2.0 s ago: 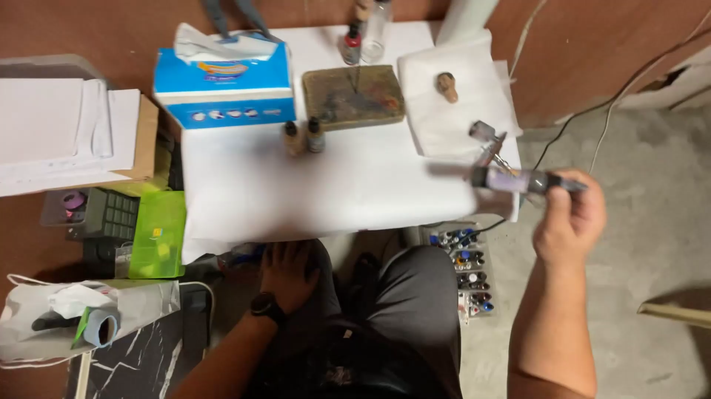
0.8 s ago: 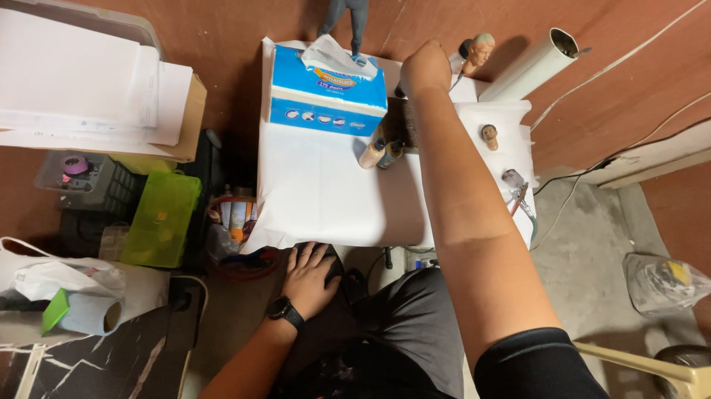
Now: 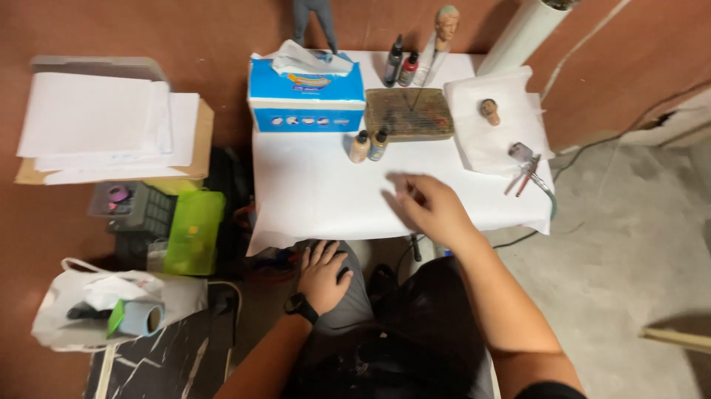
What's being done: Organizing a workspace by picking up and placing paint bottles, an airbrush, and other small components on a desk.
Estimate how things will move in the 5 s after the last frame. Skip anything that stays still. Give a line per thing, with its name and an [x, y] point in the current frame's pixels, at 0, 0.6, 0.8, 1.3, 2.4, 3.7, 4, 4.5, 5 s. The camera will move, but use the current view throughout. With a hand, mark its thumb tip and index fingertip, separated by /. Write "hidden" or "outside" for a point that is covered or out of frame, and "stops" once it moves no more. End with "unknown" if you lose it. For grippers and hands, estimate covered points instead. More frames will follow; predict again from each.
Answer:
blue tissue pack: [306, 94] [306, 94] [312, 99] [288, 123] [270, 111] [127, 109] [128, 106] hidden hidden
left hand: [352, 272]/[344, 256] [279, 134]/[235, 77] [287, 132]/[247, 60] [276, 159]/[233, 110] [286, 160]/[244, 137] [141, 146]/[85, 128] [150, 147]/[78, 140] [264, 274]/[265, 279] [361, 271]/[355, 245]
right hand: [394, 194]/[397, 179] [381, 117]/[386, 98] [359, 87]/[371, 74] [372, 80]/[373, 68] [413, 294]/[410, 285] [401, 294]/[398, 288] [402, 294]/[399, 287] [476, 296]/[473, 292] [461, 317]/[459, 315]

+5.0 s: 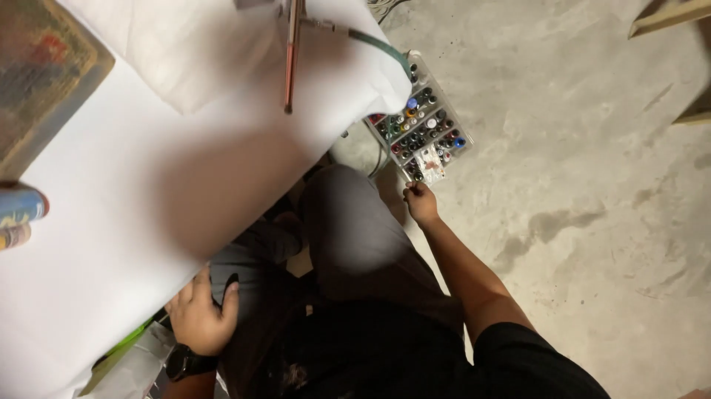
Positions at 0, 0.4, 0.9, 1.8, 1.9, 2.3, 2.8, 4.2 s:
beige paint bottle: [11, 236] [11, 236] [11, 236] [11, 236] [11, 236] [11, 236] [11, 236] outside
blue-labelled ochre paint bottle: [20, 205] [20, 205] [20, 205] [20, 205] [20, 205] [20, 205] [20, 205] outside
small dark grey paint bottle: hidden hidden hidden [443, 137] [446, 140] [449, 161] outside outside
left hand: [234, 288]/[206, 263] [223, 267]/[210, 253] [213, 268]/[208, 278] [223, 252]/[211, 243] [221, 257]/[212, 246] [216, 272]/[198, 251] [200, 289]/[199, 284] outside
right hand: [407, 189]/[406, 186] [380, 152]/[390, 141] [401, 143]/[402, 140] [458, 147]/[461, 140] [463, 152]/[466, 144] [483, 187]/[476, 152] outside outside

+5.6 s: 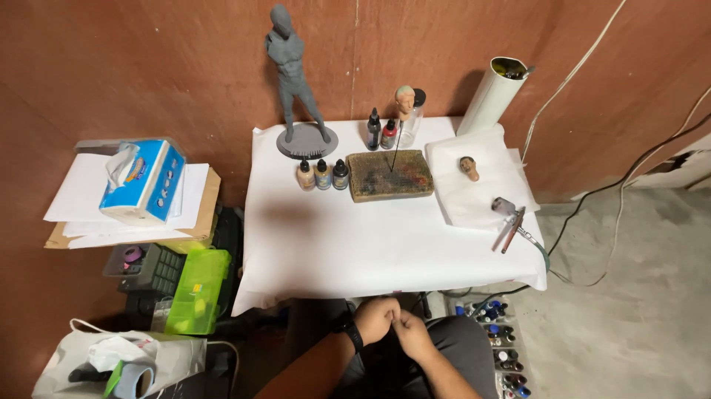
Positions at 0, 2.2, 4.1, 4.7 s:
left hand: [386, 317]/[395, 321] [337, 309]/[333, 289] unknown
right hand: [392, 316]/[390, 326] [547, 364]/[550, 365] [452, 379]/[453, 362] [452, 382]/[470, 350]

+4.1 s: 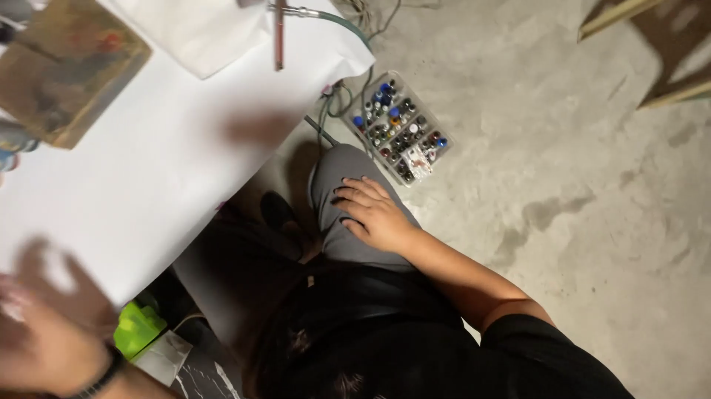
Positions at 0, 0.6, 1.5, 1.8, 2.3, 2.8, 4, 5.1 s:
right hand: [342, 221]/[334, 206] [347, 219]/[349, 177] [347, 218]/[348, 176] [348, 218]/[348, 176] [348, 217]/[349, 175] [348, 216]/[349, 174] [347, 215]/[348, 174] [347, 204]/[347, 163]

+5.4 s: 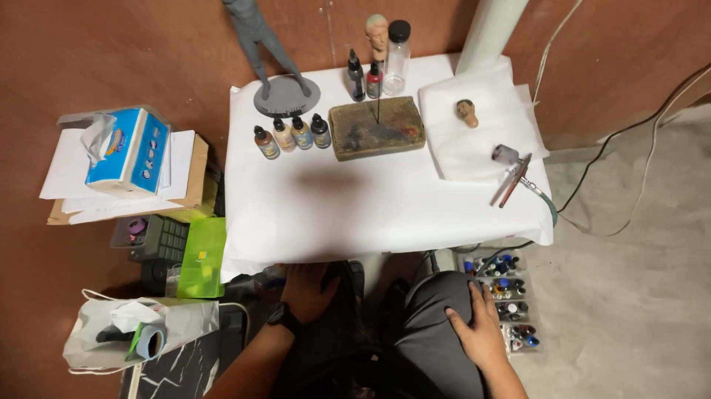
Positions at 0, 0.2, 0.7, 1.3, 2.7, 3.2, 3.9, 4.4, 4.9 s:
white paint bottle: hidden hidden hidden hidden hidden hidden [569, 284] [604, 314] [597, 328]
left hand: [337, 280]/[332, 257] [334, 282]/[330, 260] [331, 281]/[326, 263] [331, 280]/[325, 260] [322, 277]/[316, 262] unknown
right hand: [450, 310]/[471, 283] [447, 298]/[467, 275] [441, 287]/[455, 270] [443, 284]/[453, 271] [460, 296]/[459, 300] [478, 259]/[479, 262] [593, 294]/[586, 295] [628, 333]/[632, 319] [630, 342]/[631, 330]

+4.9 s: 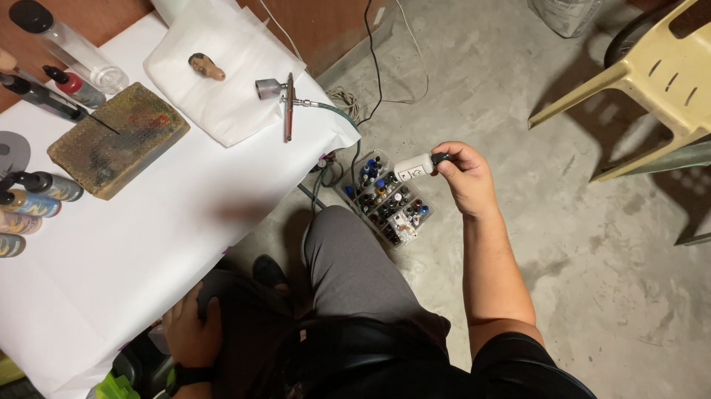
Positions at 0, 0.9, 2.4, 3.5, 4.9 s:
white paint bottle: [418, 167] [431, 165] [427, 173] [359, 175] [249, 228]
right hand: [439, 162]/[436, 152] [444, 139]/[447, 157] [437, 161]/[438, 167] [355, 173]/[360, 175] [256, 208]/[249, 195]

